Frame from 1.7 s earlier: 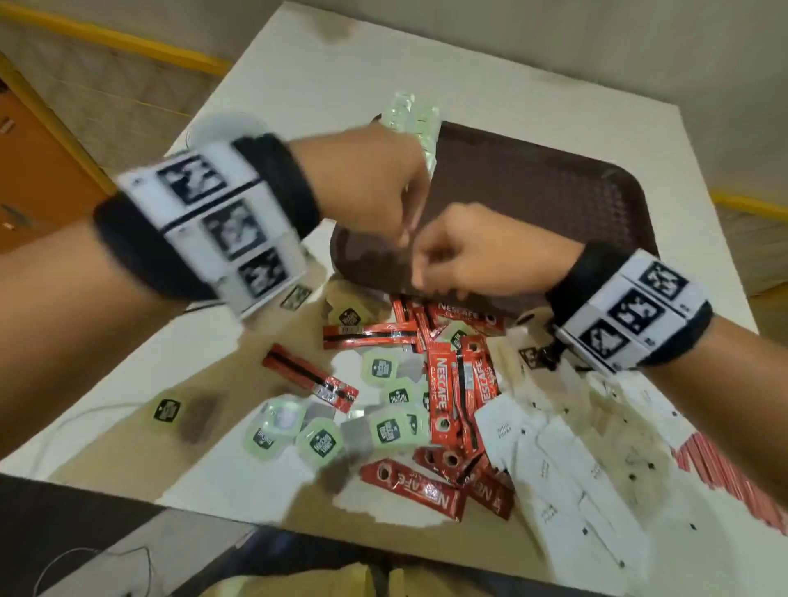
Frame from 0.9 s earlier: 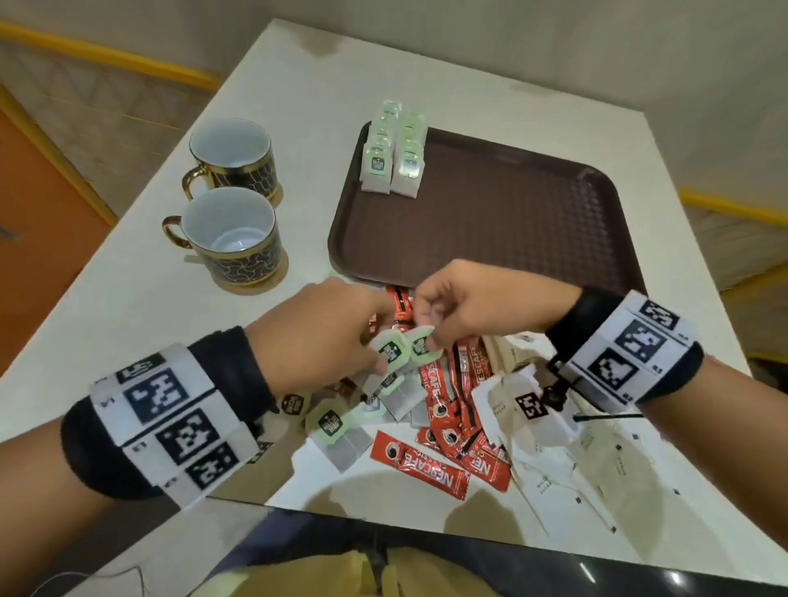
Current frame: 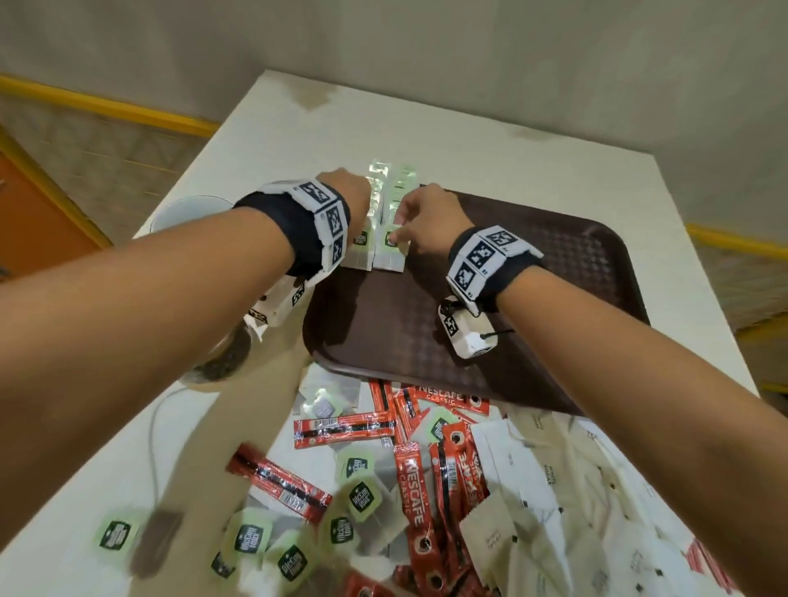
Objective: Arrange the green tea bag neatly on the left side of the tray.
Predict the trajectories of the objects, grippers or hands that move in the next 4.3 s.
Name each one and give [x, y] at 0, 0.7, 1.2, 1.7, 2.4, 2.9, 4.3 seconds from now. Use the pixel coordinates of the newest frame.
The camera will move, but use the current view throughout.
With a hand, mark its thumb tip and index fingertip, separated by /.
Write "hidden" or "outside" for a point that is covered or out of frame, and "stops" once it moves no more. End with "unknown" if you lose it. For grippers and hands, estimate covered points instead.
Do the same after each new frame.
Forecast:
green tea bag: [358, 466] [358, 466] [358, 466] hidden hidden [421, 264] [391, 249]
green tea bag: [368, 503] [368, 503] [368, 503] [368, 503] [356, 506] [346, 508] hidden
left hand: [349, 231]/[351, 219] [355, 243]/[354, 223] [364, 248]/[361, 208] [346, 438]/[327, 425] [362, 496]/[368, 445] [363, 519]/[342, 498] [355, 234]/[363, 216]
right hand: [388, 241]/[398, 229] [399, 256]/[398, 236] [396, 259]/[407, 238] [368, 467]/[374, 442] [383, 439]/[379, 438] [430, 264]/[438, 262] [391, 262]/[415, 232]

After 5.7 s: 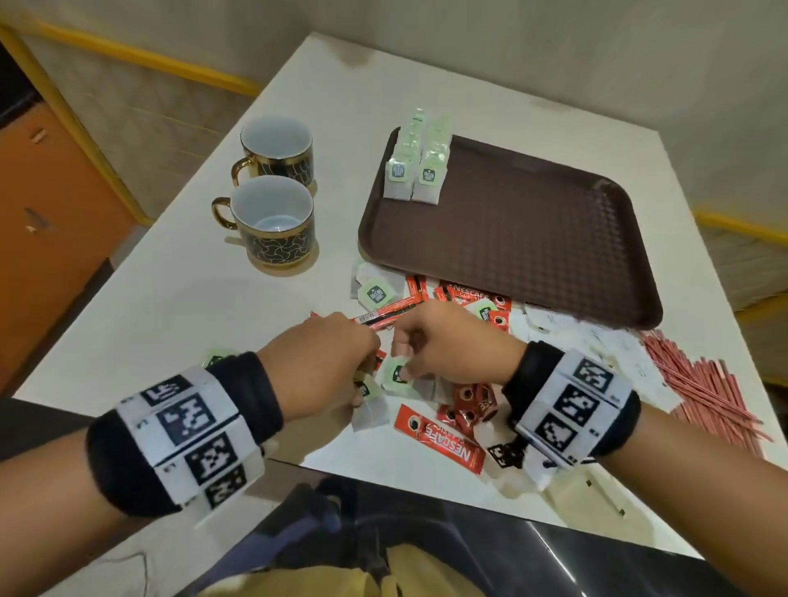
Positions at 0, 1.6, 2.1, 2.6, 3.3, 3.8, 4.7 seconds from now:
green tea bag: [368, 401] [399, 192] [399, 192] [399, 192] [399, 192] [399, 192] hidden
green tea bag: [400, 375] [427, 191] [427, 191] [427, 191] [427, 191] [427, 191] hidden
green tea bag: [336, 372] [336, 372] [336, 372] [336, 372] [352, 381] [344, 380] [393, 216]
green tea bag: [376, 294] [376, 294] [376, 294] [376, 294] [381, 298] [425, 260] [430, 196]
right hand: [406, 370]/[405, 361] [455, 161]/[459, 157] [436, 184]/[453, 181] [453, 156]/[449, 160] [386, 287]/[363, 284] [425, 249]/[422, 244] [427, 214]/[431, 182]

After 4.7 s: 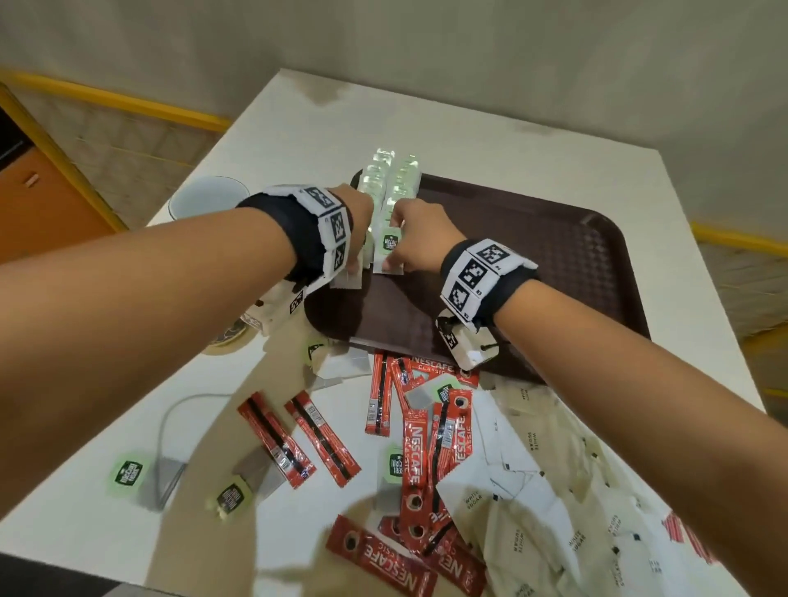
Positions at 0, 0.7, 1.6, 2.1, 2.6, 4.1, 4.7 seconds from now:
green tea bag: [348, 273] [357, 264] [348, 260] [341, 258] [341, 258] hidden hidden
green tea bag: [389, 250] [389, 249] [384, 251] [376, 260] [376, 260] hidden hidden
green tea bag: [342, 362] [342, 362] [342, 362] [359, 355] hidden [354, 250] [350, 247]
green tea bag: [435, 393] [435, 393] [435, 393] [432, 394] [425, 307] [388, 256] [385, 257]
left hand: [353, 267]/[347, 243] [360, 273]/[356, 238] [366, 267]/[357, 240] [342, 357]/[324, 355] [330, 359]/[335, 366] [349, 230]/[363, 225] [349, 219]/[363, 204]
right hand: [386, 269]/[392, 232] [390, 257]/[406, 218] [402, 244]/[416, 226] [447, 391]/[442, 385] [434, 304]/[422, 301] [402, 263]/[409, 240] [399, 253]/[406, 234]

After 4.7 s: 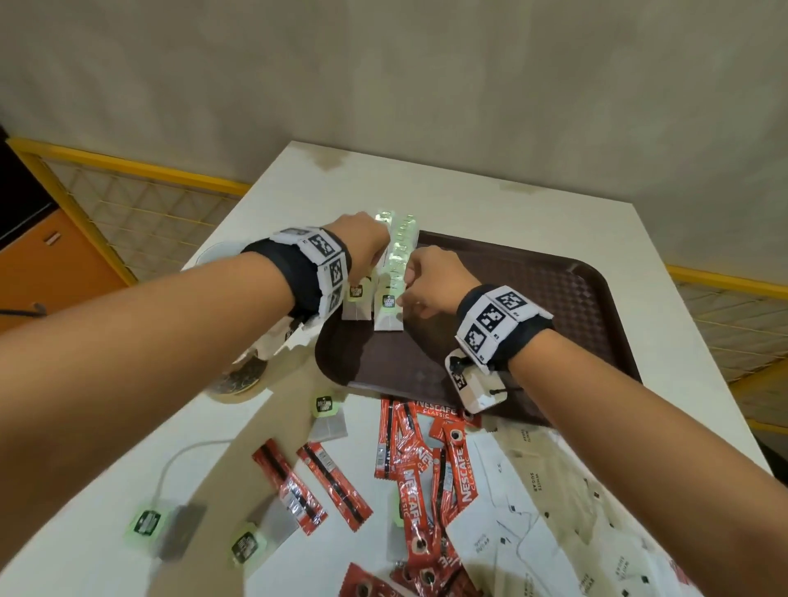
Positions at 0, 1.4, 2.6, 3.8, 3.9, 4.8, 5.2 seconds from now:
green tea bag: [255, 539] [279, 509] [359, 319] hidden hidden [343, 326] [343, 326]
green tea bag: [326, 415] [330, 428] [389, 320] [387, 320] [386, 320] [381, 329] [381, 329]
green tea bag: [164, 527] [164, 527] [164, 527] [164, 527] [164, 527] [211, 492] [296, 426]
green tea bag: [398, 523] hidden hidden hidden hidden [389, 528] [399, 541]
red Nescafe sachet: [289, 485] [303, 498] [276, 496] stops
left hand: [356, 274]/[369, 261] [278, 508]/[281, 496] [350, 292]/[358, 288] [368, 323]/[353, 279] [375, 320]/[356, 279] [231, 509]/[229, 476] [300, 421]/[329, 385]
right hand: [402, 304]/[409, 287] [334, 429]/[329, 405] [394, 316]/[393, 299] [403, 317]/[404, 314] [403, 316]/[406, 313] [390, 544]/[387, 494] [397, 510]/[393, 495]

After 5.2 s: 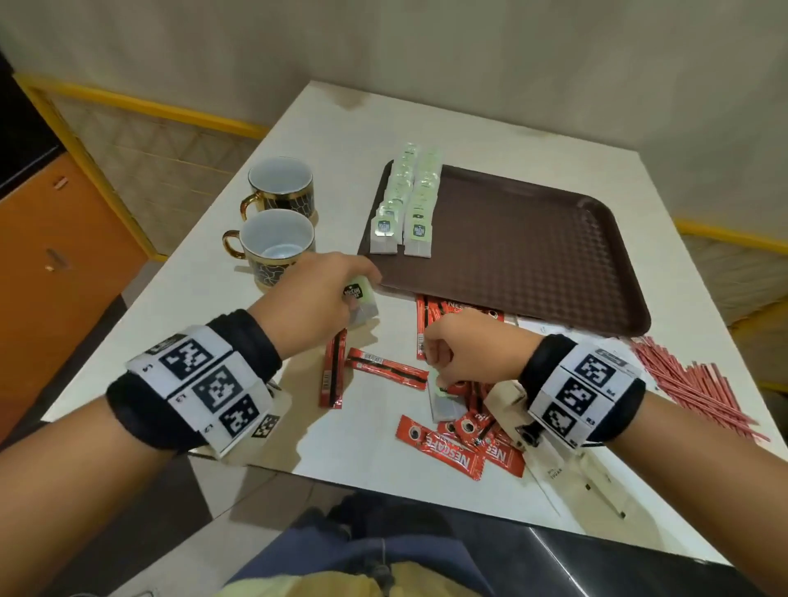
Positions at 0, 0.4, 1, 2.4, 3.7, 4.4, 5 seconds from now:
green tea bag: [358, 299] [366, 271] [387, 241] [392, 231] [392, 231] [392, 231] hidden
green tea bag: [443, 396] [438, 372] [428, 241] [420, 242] stops
green tea bag: hidden hidden [434, 397] [440, 393] [398, 315] [398, 272] [385, 227]
green tea bag: hidden hidden hidden hidden [456, 363] [464, 345] [442, 341]
red Nescafe sachet: [489, 317] [489, 317] [489, 317] [469, 347] [422, 399] stops
left hand: [360, 298]/[383, 270] [372, 261]/[374, 254] [386, 214]/[380, 206] [445, 383]/[431, 360] [408, 325]/[415, 310] [402, 260]/[394, 271] [377, 225]/[402, 210]
right hand: [437, 380]/[434, 367] [438, 355]/[441, 350] [430, 236]/[423, 226] [469, 357]/[470, 337] [465, 352]/[463, 345] [477, 326]/[477, 328] [450, 343]/[452, 333]

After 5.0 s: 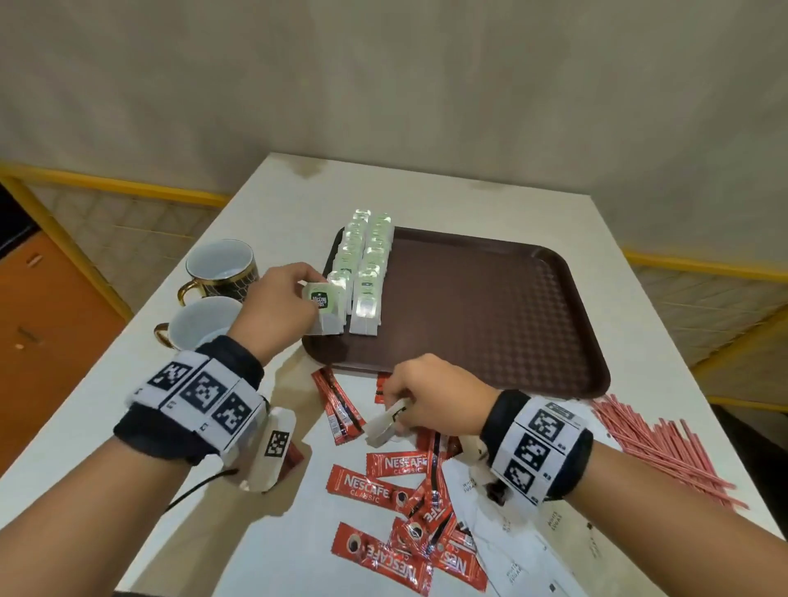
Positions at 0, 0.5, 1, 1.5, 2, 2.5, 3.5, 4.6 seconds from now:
green tea bag: [323, 306] [340, 322] hidden hidden hidden [333, 314] stops
green tea bag: [387, 423] [372, 321] [363, 324] [356, 328] [356, 331] [367, 322] [367, 322] hidden
green tea bag: hidden hidden hidden hidden hidden hidden [375, 413] [365, 290]
left hand: [311, 307]/[334, 292] [331, 299]/[336, 297] [328, 314]/[323, 288] [325, 324]/[323, 313] [339, 327]/[325, 320] [372, 361]/[357, 353] [368, 425]/[361, 400] [370, 323]/[367, 298]
right hand: [396, 424]/[396, 414] [381, 323]/[383, 311] [371, 314]/[366, 301] [369, 326]/[363, 318] [366, 332]/[362, 323] [400, 367]/[403, 360] [447, 498]/[420, 427] [366, 298]/[368, 290]

